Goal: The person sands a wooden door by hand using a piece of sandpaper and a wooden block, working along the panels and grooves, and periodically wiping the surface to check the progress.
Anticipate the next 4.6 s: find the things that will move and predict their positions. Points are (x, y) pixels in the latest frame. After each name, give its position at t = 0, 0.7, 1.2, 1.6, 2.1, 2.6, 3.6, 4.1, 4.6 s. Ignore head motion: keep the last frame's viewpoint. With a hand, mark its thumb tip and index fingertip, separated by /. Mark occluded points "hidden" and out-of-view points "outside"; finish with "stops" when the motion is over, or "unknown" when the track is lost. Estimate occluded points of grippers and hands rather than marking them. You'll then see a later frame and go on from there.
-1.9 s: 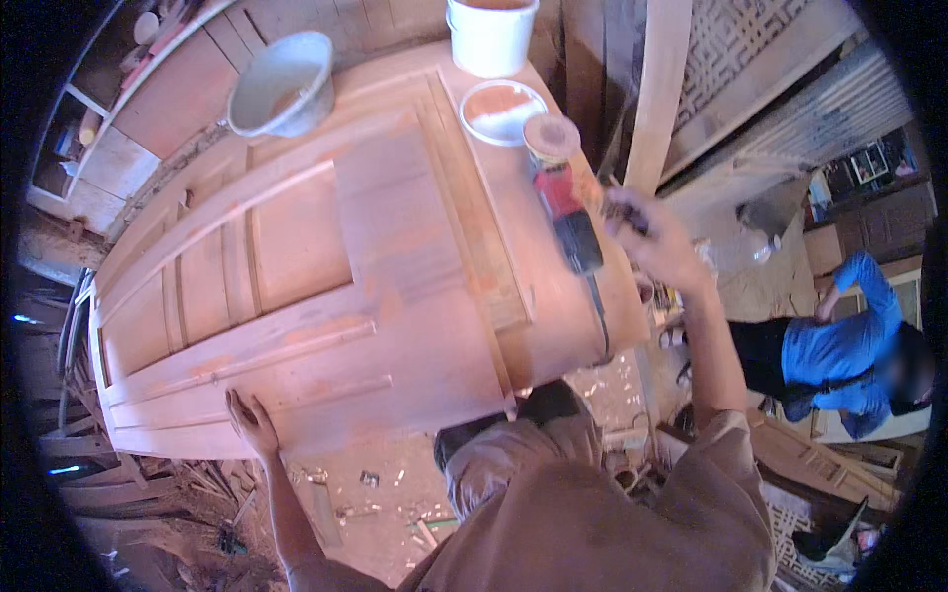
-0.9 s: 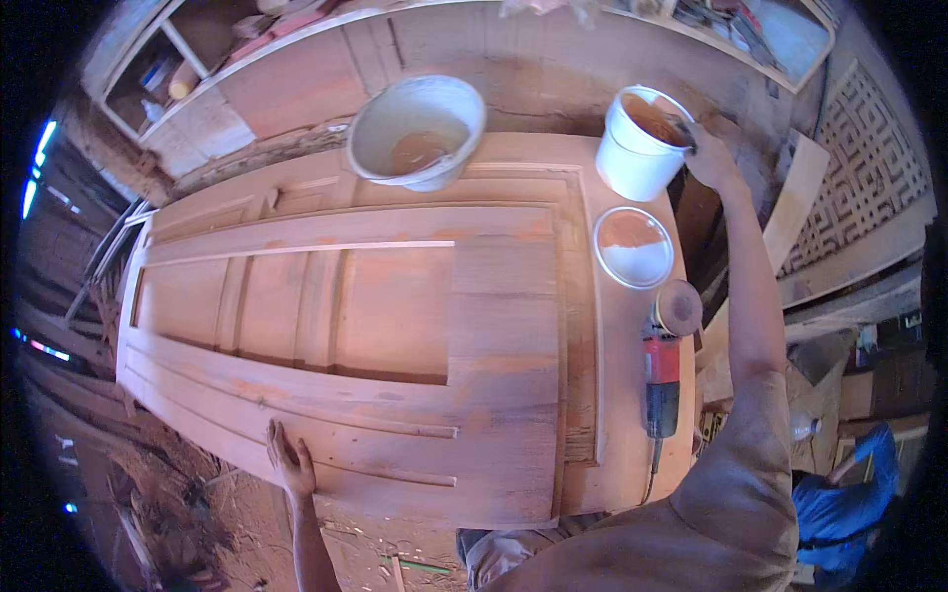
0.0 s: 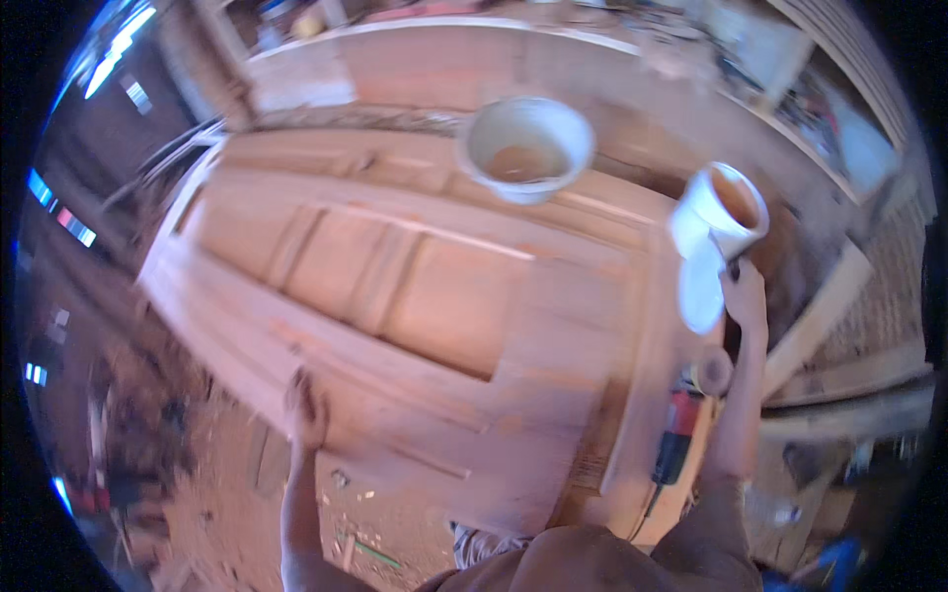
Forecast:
white bucket lid: (702, 289) (726, 192) stops
putty knife: (726, 259) (770, 212) (756, 188) (747, 183) (738, 178) (746, 178) hidden hidden hidden
left hand: (321, 399)/(304, 376) (314, 400)/(298, 379) (315, 403)/(300, 382) (317, 401)/(301, 378) (324, 400)/(305, 376) (328, 396)/(308, 374) (318, 405)/(310, 388) (358, 591)/(355, 583) outside
right hand: (727, 270)/(735, 271) (751, 221)/(754, 233) (746, 194)/(757, 197) (794, 167)/(798, 171) (742, 172)/(758, 164) (756, 174)/(770, 165) (567, 580)/(574, 570) outside outside

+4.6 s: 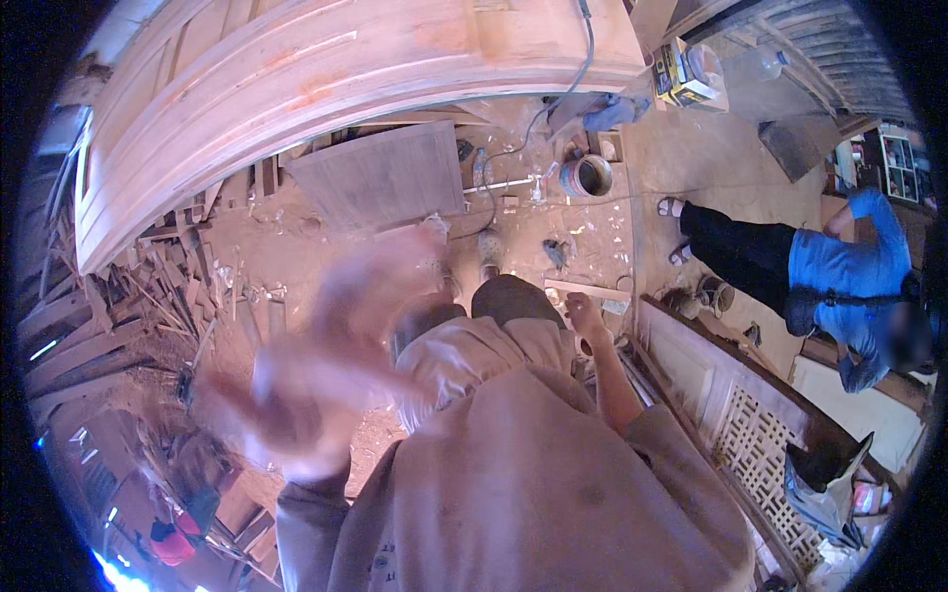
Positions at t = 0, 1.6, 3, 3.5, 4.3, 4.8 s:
folded brown sandpaper pad: hidden hidden (404, 113) (333, 43) (333, 43) (285, 62)
right hand: (563, 308)/(564, 299) (579, 133)/(581, 135) (413, 140)/(403, 125) (346, 47)/(343, 33) (343, 48)/(345, 34) (291, 66)/(295, 52)

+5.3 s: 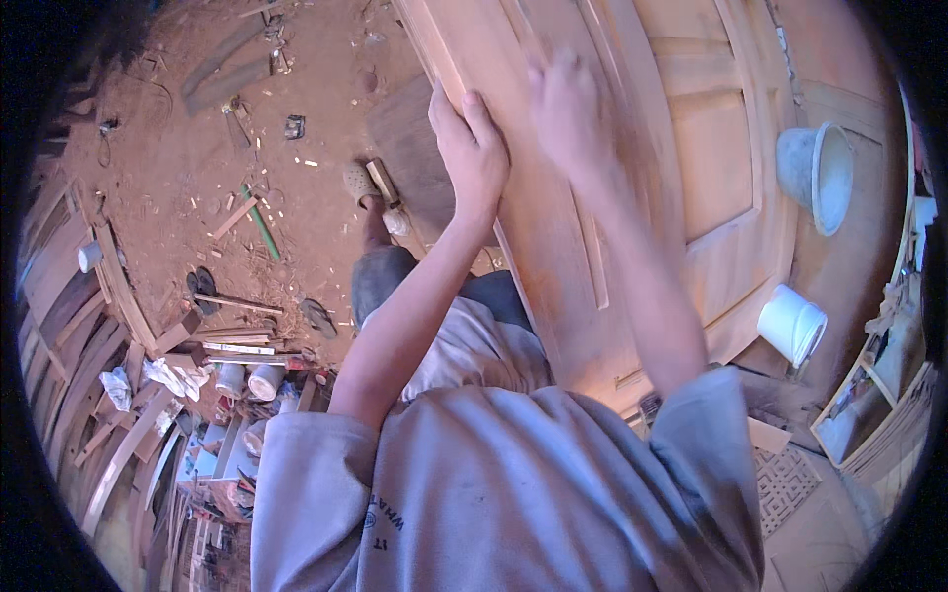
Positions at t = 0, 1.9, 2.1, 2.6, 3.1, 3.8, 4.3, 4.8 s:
folded brown sandpaper pad: (539, 59) (554, 99) (524, 11) outside outside outside outside hidden
left hand: (467, 97)/(441, 80) (427, 86)/(401, 73) outside outside outside outside outside unknown
right hand: (534, 82)/(551, 82) (539, 106)/(562, 105) (519, 39)/(542, 34) outside outside outside outside unknown

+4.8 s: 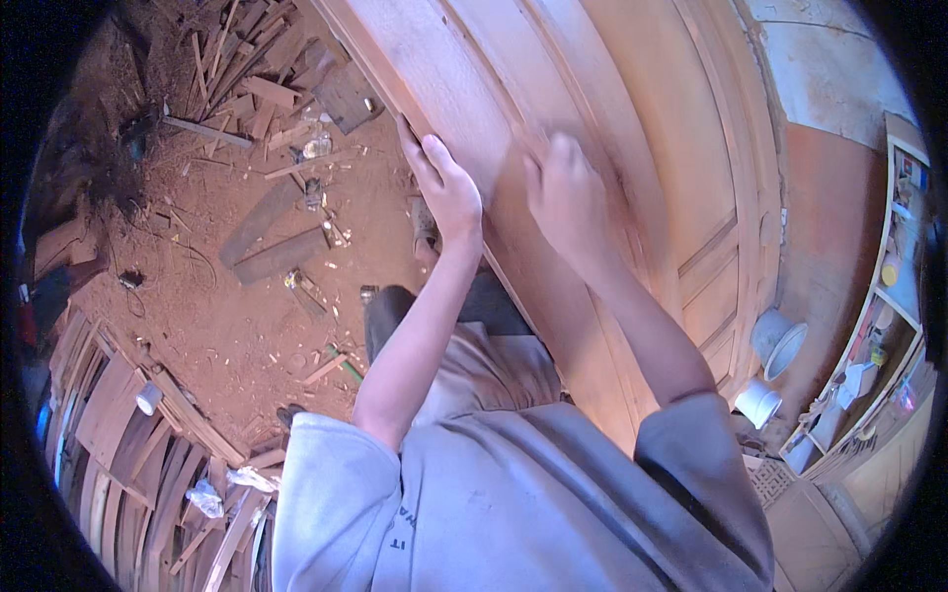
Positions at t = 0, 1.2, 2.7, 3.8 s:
folded brown sandpaper pad: (533, 142) (530, 151) outside outside
left hand: (421, 139)/(400, 120) (367, 89)/(349, 82) outside/(311, 0) (333, 9)/(319, 12)
right hand: (535, 172)/(555, 168) (513, 147)/(504, 117) outside outside

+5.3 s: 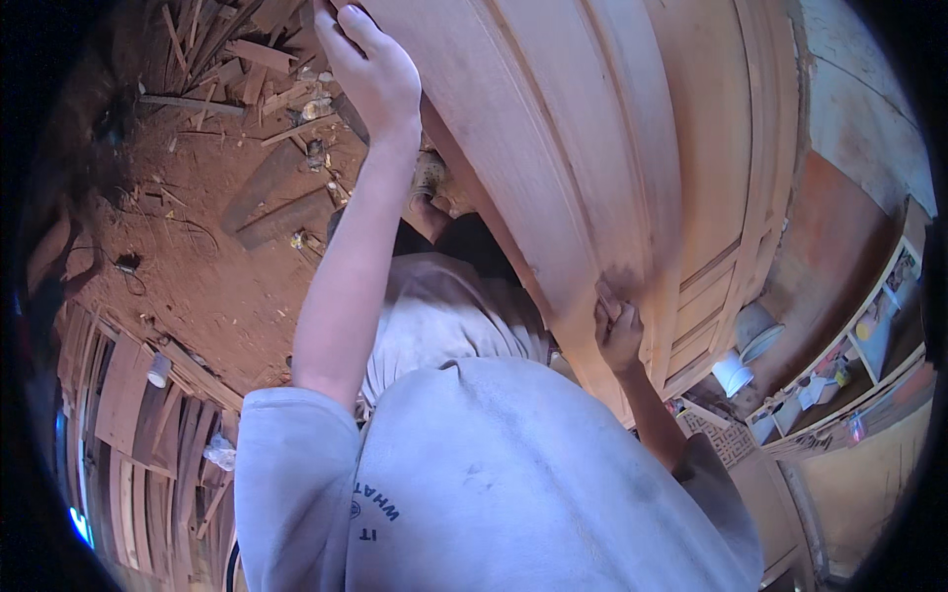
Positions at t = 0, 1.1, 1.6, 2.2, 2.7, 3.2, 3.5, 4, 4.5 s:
folded brown sandpaper pad: (607, 296) (616, 344) (490, 3) (596, 201) (596, 248) (591, 257) (527, 51) (596, 254) outside
left hand: (349, 9)/(328, 4) outside (349, 16)/(325, 2) (353, 4)/outside (342, 2)/outside (337, 8)/(314, 5) outside (346, 14)/(325, 2) (369, 11)/(350, 4)
right hand: (600, 305)/(609, 287) (613, 341)/(617, 325) (493, 25)/(496, 11) (593, 216)/(608, 199) (591, 263)/(608, 254) (586, 257)/(599, 260) (540, 94)/(556, 86) (589, 260)/(600, 250) outside

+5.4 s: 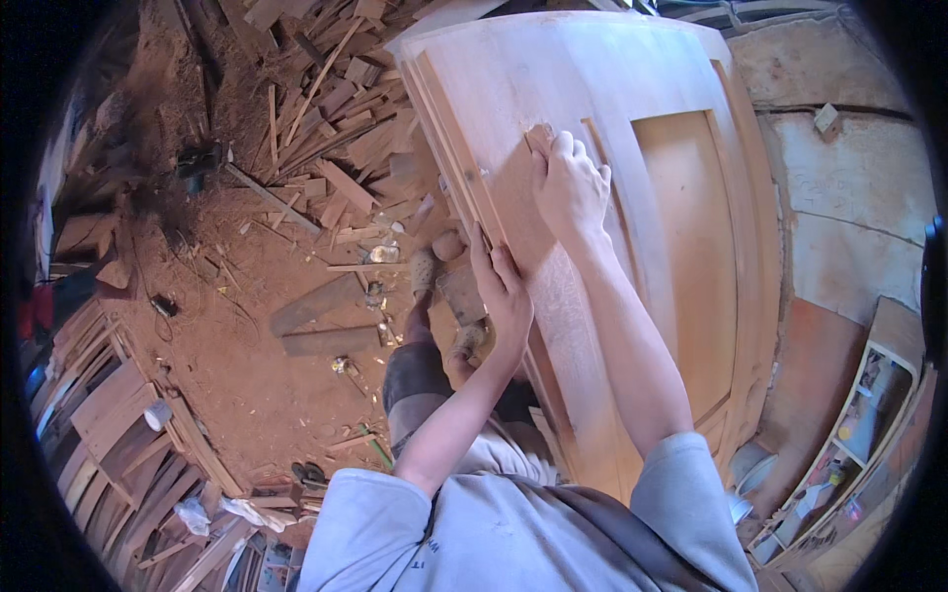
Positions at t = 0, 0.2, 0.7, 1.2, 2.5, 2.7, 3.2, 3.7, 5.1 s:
folded brown sandpaper pad: (539, 141) (565, 237) (578, 258) (558, 197) (571, 274) (545, 173) (554, 255) (503, 358) (604, 410)
left hand: (498, 249)/(482, 226) (494, 252)/(472, 228) (497, 257)/(473, 235) (496, 258)/(474, 234) (480, 244)/(454, 223) (487, 250)/(467, 224) (510, 276)/(508, 248) (502, 366)/(514, 343) (590, 398)/(609, 405)
right hand: (547, 159)/(562, 158) (563, 234)/(572, 224) (572, 258)/(579, 249) (552, 193)/(568, 187) (573, 288)/(587, 286) (548, 187)/(562, 191) (542, 272)/(563, 262) (554, 430)/(571, 407) (602, 457)/(605, 456)

